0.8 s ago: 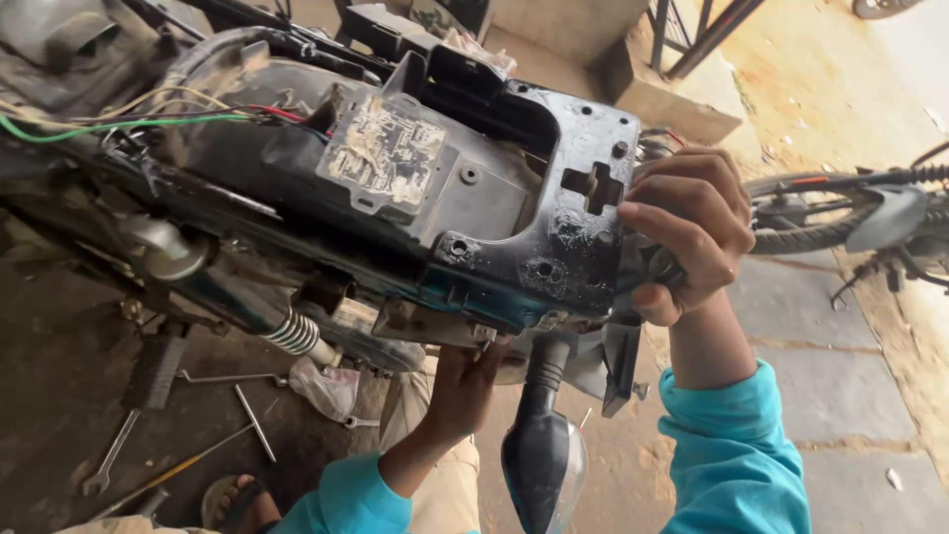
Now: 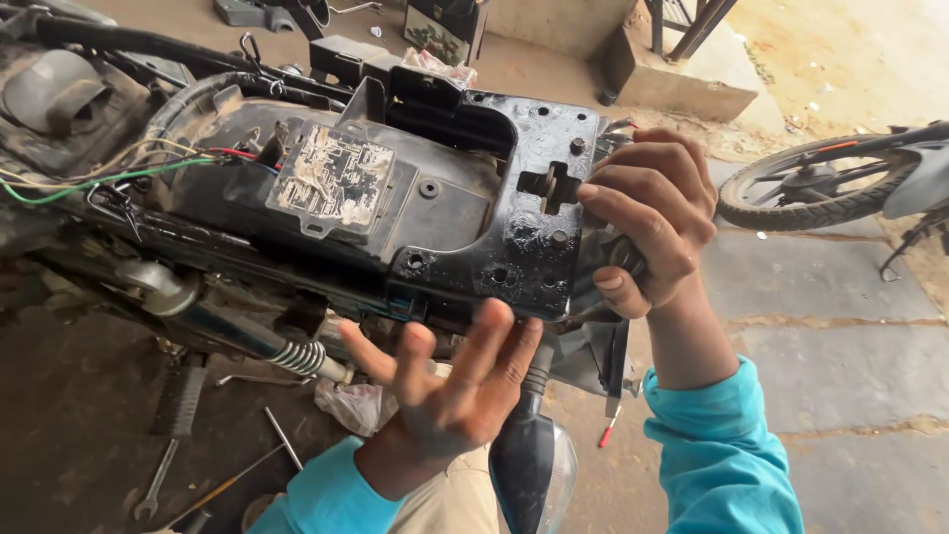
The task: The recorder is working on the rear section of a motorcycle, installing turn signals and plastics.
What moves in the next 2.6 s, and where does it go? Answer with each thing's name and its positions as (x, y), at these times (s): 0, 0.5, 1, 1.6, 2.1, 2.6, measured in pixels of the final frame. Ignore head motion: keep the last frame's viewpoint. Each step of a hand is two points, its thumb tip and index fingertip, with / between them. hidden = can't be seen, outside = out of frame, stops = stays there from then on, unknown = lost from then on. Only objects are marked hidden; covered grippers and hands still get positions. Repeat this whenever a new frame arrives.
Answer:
left hand: (530, 338)/(530, 325) (521, 340)/(526, 327) (518, 346)/(507, 334) stops

